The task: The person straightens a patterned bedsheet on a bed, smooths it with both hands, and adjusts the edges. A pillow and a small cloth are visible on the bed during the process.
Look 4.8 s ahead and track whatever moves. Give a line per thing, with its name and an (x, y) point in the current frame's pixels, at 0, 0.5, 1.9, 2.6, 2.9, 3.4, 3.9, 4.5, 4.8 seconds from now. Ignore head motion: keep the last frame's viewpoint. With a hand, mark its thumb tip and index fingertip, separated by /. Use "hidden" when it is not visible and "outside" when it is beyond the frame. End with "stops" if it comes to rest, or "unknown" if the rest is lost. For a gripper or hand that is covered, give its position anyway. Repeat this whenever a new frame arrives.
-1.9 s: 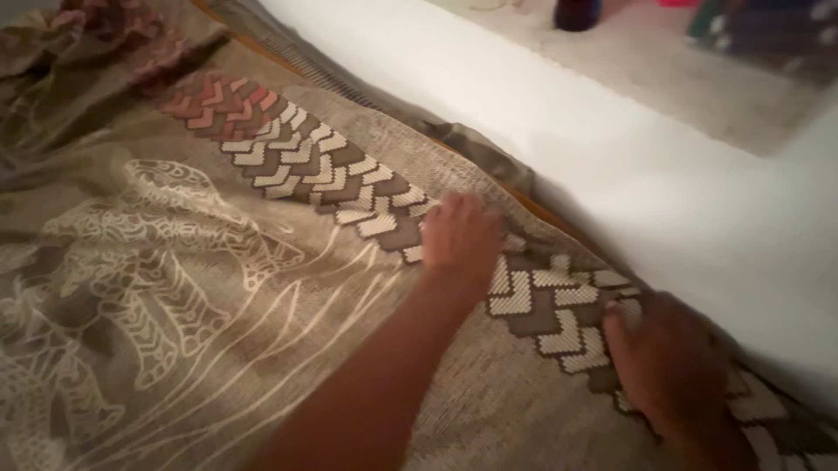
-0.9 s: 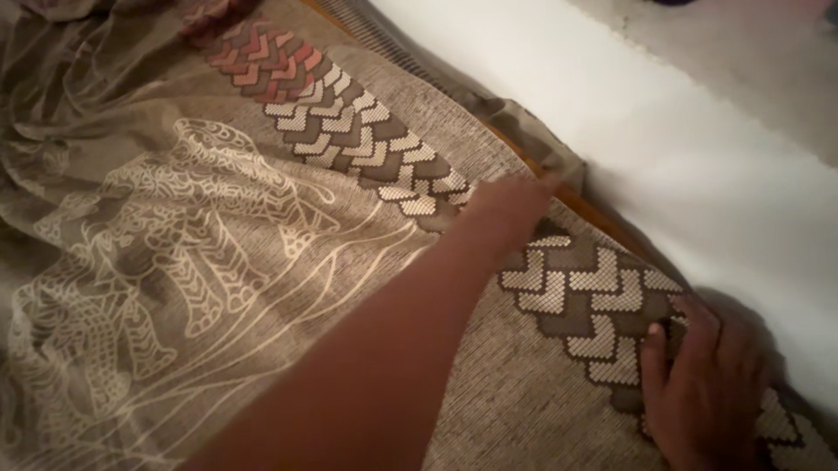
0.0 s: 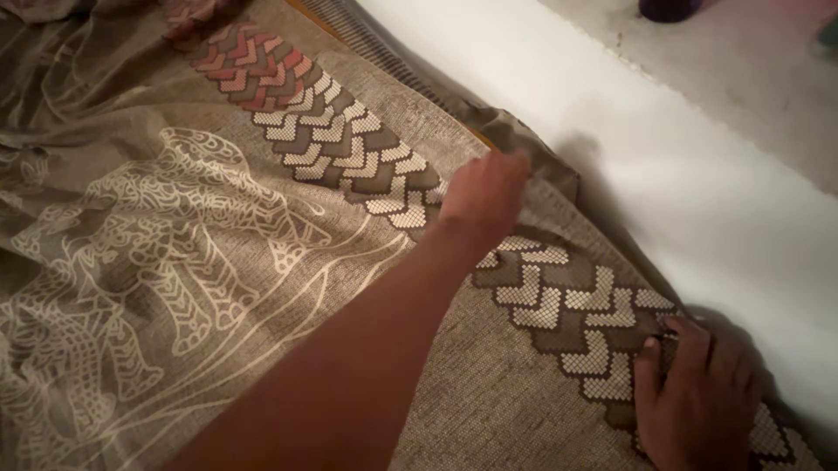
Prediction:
brown patterned bedsheet: (275, 262) (275, 253) (226, 265) (226, 265) (226, 265) (230, 257) (214, 254) (271, 277) (316, 275)
left hand: (513, 179)/(516, 169) (534, 216)/(540, 144) (546, 194)/(495, 150) (459, 134)/(404, 134) (483, 145)/(472, 137) (417, 275)/(431, 220) (462, 211)/(452, 208) (390, 198)/(384, 165) (397, 109)/(373, 89)
right hand: (650, 344)/(680, 321) (643, 342)/(673, 321) (670, 368)/(698, 355) (667, 364)/(693, 350) (661, 368)/(687, 352) (635, 341)/(674, 290) (488, 306)/(514, 247) (533, 231)/(540, 238) (565, 209)/(576, 188)

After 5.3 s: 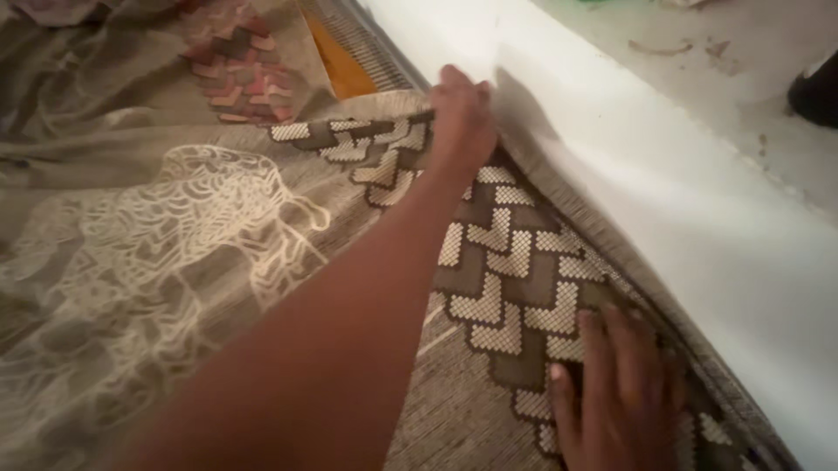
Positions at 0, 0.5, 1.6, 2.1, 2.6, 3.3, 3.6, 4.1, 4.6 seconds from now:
brown patterned bedsheet: (275, 268) (283, 287) (274, 298) (277, 320) (256, 368) outside outside outside outside
left hand: (484, 90)/(475, 88) (467, 149)/(471, 138) (553, 312)/(553, 267) (571, 302)/(561, 291) (547, 423)/(527, 348) outside outside outside outside
right hand: (560, 362)/(596, 308) (549, 326)/(583, 315) (557, 306)/(569, 315) (589, 434)/(639, 396) (622, 427)/(676, 438) outside outside outside outside

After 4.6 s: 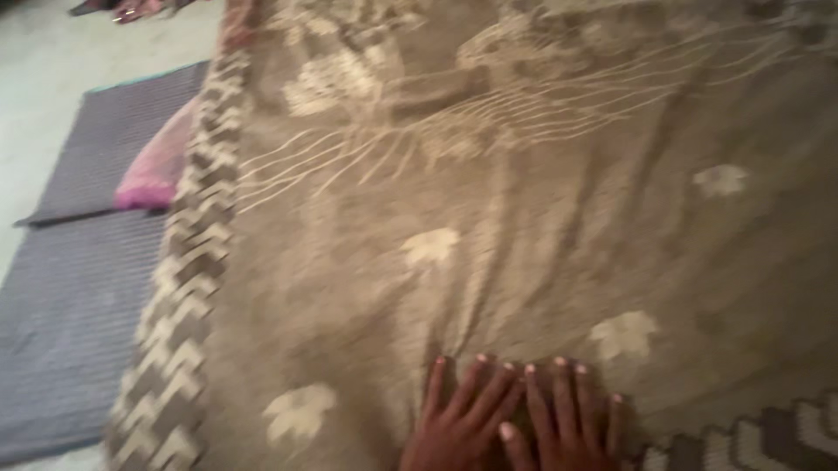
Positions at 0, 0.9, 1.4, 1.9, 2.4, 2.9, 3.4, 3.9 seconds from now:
brown patterned bedsheet: (484, 222) (401, 197) (362, 187) (369, 157) (376, 121) (398, 121) (421, 133) (412, 126)
left hand: (512, 431)/(515, 379) (243, 284)/(244, 302) (279, 258)/(292, 260) (258, 225)/(249, 224) (314, 168)/(299, 139) (265, 110)/(245, 101) (260, 139)/(259, 142) (283, 111)/(291, 125)
right hand: (510, 425)/(533, 375) (249, 412)/(246, 360) (225, 285)/(234, 241) (255, 245)/(282, 208) (269, 272)/(297, 237) (271, 188)/(307, 165) (267, 192)/(302, 164) (288, 107)/(314, 89)

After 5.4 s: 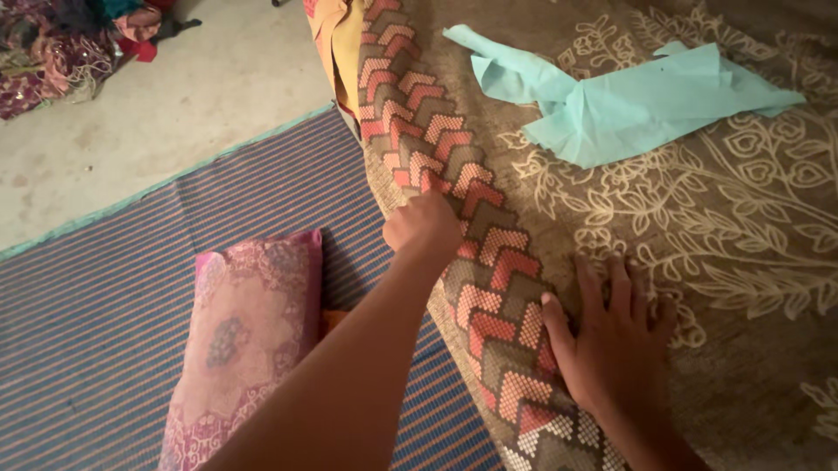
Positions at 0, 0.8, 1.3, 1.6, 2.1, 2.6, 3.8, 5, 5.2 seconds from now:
brown patterned bedsheet: (615, 229) (600, 210) (595, 188) (593, 178) (571, 136) outside stops
small light turquoise cloth: (626, 105) (626, 105) (626, 105) (626, 105) (600, 115) (592, 126) (242, 326) (191, 308) (191, 308)
yellow cloth with red trim: (339, 46) (339, 46) (339, 46) (339, 46) (339, 46) (339, 46) (339, 46) (339, 46) (370, 32)
left hand: (440, 212)/(434, 211) (425, 178)/(405, 178) (422, 184)/(393, 179) (410, 122)/(379, 130) (389, 131)/(358, 118) (521, 99)/(490, 82) (262, 269)/(273, 231) (424, 71)/(405, 61) (420, 70)/(396, 42)
right hand: (548, 304)/(585, 253) (548, 301)/(583, 256) (540, 306)/(578, 257) (520, 197)/(547, 155) (505, 160)/(527, 140) (447, 169)/(449, 165) (312, 192)/(325, 199) (457, 107)/(479, 79) (458, 105)/(481, 79)

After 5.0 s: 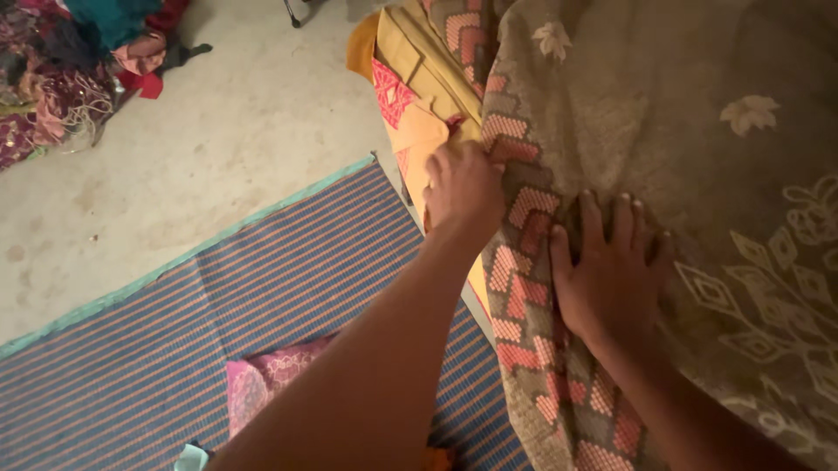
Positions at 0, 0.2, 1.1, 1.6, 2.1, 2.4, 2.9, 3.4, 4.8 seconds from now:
brown patterned bedsheet: (681, 235) (681, 235) (681, 235) (681, 235) (681, 235) (681, 235) (605, 142) (614, 138) (576, 155)
yellow cloth with red trim: (429, 118) (435, 105) (446, 160) (434, 183) (445, 138) (445, 159) (434, 146) stops
left hand: (503, 165)/(476, 148) (495, 158)/(463, 120) (403, 87)/(384, 97) (397, 130)/(368, 113) (472, 148)/(433, 158) (438, 108)/(422, 114) (502, 161)/(495, 166) (498, 138)/(517, 142) (377, 128)/(358, 135)
right hand: (562, 233)/(593, 193) (562, 230)/(595, 192) (516, 184)/(561, 149) (496, 179)/(539, 136) (495, 186)/(538, 149) (501, 184)/(538, 152) (511, 179)/(537, 160) (527, 114)/(538, 125) (491, 142)/(511, 110)

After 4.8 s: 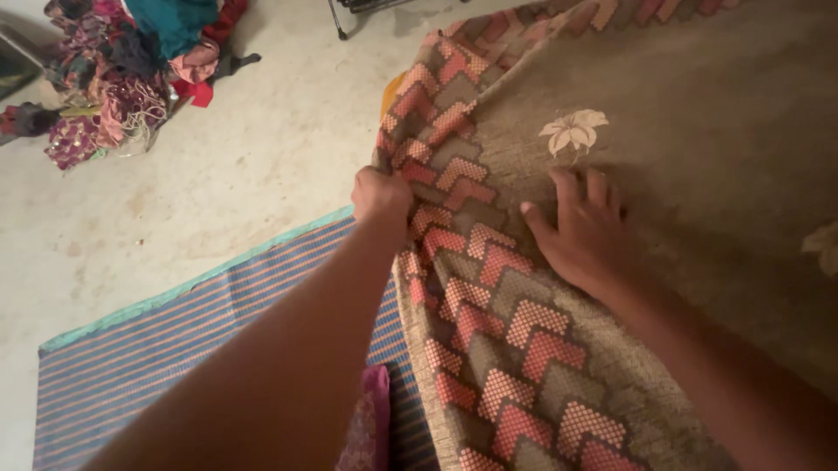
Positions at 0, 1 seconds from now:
brown patterned bedsheet: (628, 249) (586, 212)
left hand: (399, 173)/(380, 177) (445, 99)/(446, 108)
right hand: (525, 207)/(554, 168) (509, 220)/(537, 141)

